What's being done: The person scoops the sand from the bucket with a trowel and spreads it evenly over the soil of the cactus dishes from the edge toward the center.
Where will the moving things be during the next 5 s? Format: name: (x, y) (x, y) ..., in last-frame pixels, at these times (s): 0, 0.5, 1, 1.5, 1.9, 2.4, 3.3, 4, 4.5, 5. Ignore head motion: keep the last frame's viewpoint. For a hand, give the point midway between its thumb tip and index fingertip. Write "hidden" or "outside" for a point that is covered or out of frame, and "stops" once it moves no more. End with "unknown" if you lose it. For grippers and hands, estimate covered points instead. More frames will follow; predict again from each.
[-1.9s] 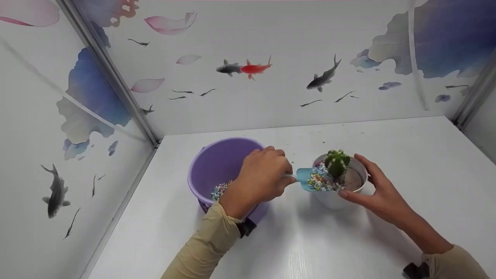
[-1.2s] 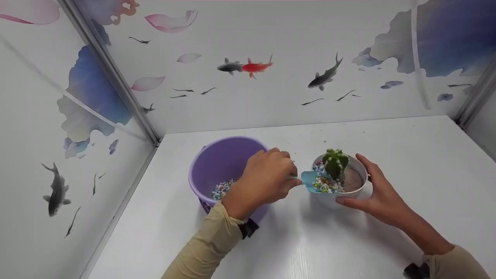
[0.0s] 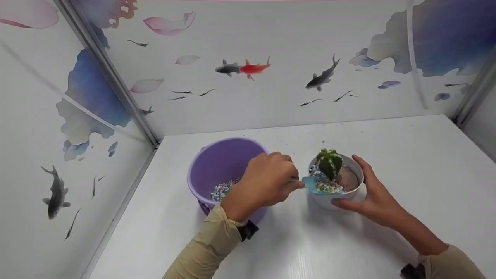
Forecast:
light blue plastic trowel: (312, 184) (311, 186) (312, 186) (313, 187) (310, 187) (309, 186) (315, 189) (304, 181) (292, 173) (291, 172)
left hand: (302, 187) (302, 187) (303, 187) (303, 188) (299, 188) (298, 189) (304, 190) (292, 182) (282, 171) (280, 169)

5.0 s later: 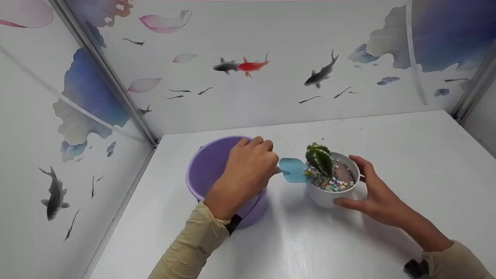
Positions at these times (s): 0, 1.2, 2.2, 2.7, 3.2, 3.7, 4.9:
light blue plastic trowel: (290, 170) (317, 185) (309, 186) (284, 176) (262, 168) (242, 166) (237, 173)
left hand: (279, 168) (302, 185) (292, 187) (265, 183) (243, 179) (226, 177) (226, 174)
right hand: (345, 179) (344, 179) (347, 172) (342, 177) (308, 193) (283, 180) (269, 161)

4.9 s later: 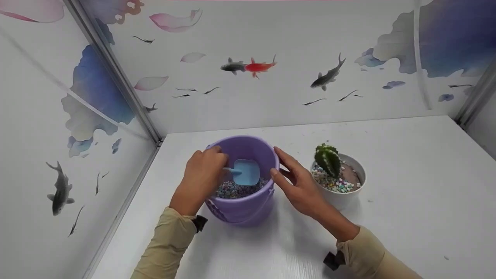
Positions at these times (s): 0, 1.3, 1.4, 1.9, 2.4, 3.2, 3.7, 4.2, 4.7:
light blue plastic trowel: (244, 172) (240, 184) (241, 185) (242, 186) (246, 184) (248, 177) (248, 169) (244, 167) (245, 163)
left hand: (233, 173) (228, 183) (228, 184) (231, 188) (239, 186) (237, 179) (237, 176) (232, 175) (232, 173)

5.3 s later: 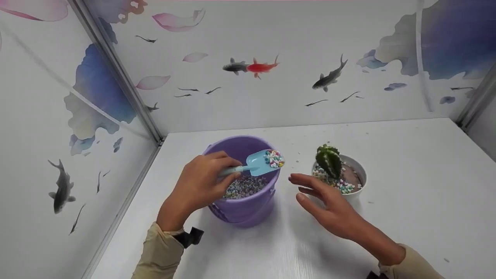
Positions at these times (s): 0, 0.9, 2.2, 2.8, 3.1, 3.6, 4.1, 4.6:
light blue plastic trowel: (258, 164) (286, 172) (313, 183) (318, 184) (322, 185) (328, 185) (329, 185) (324, 185)
left hand: (244, 173) (273, 178) (297, 186) (304, 186) (309, 187) (315, 190) (316, 189) (311, 186)
right hand: (297, 186) (363, 170) (349, 175) (350, 179) stops

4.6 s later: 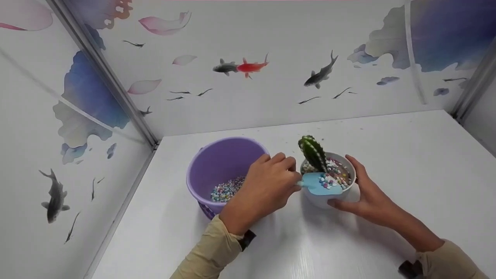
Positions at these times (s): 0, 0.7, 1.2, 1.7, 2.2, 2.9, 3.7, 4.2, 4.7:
light blue plastic trowel: (315, 184) (320, 186) (317, 181) (330, 180) (332, 176) (318, 185) (289, 179) (262, 174) (248, 171)
left hand: (302, 185) (305, 188) (302, 183) (312, 183) (312, 180) (299, 182) (269, 183) (243, 183) (233, 181)
right hand: (340, 179) (341, 178) (339, 178) (339, 179) (339, 179) (338, 180) (344, 169) (311, 187) (278, 177)

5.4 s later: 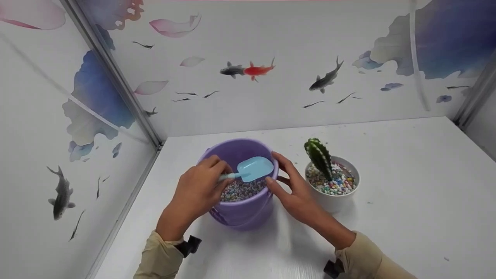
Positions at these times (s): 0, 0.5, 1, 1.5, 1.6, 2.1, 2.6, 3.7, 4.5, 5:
light blue plastic trowel: (250, 170) (237, 177) (233, 184) (239, 190) (239, 191) (239, 191) (244, 187) (248, 181) (242, 175) (242, 173)
left hand: (235, 179) (226, 174) (223, 173) (229, 187) (230, 190) (228, 190) (236, 188) (237, 183) (230, 181) (229, 180)

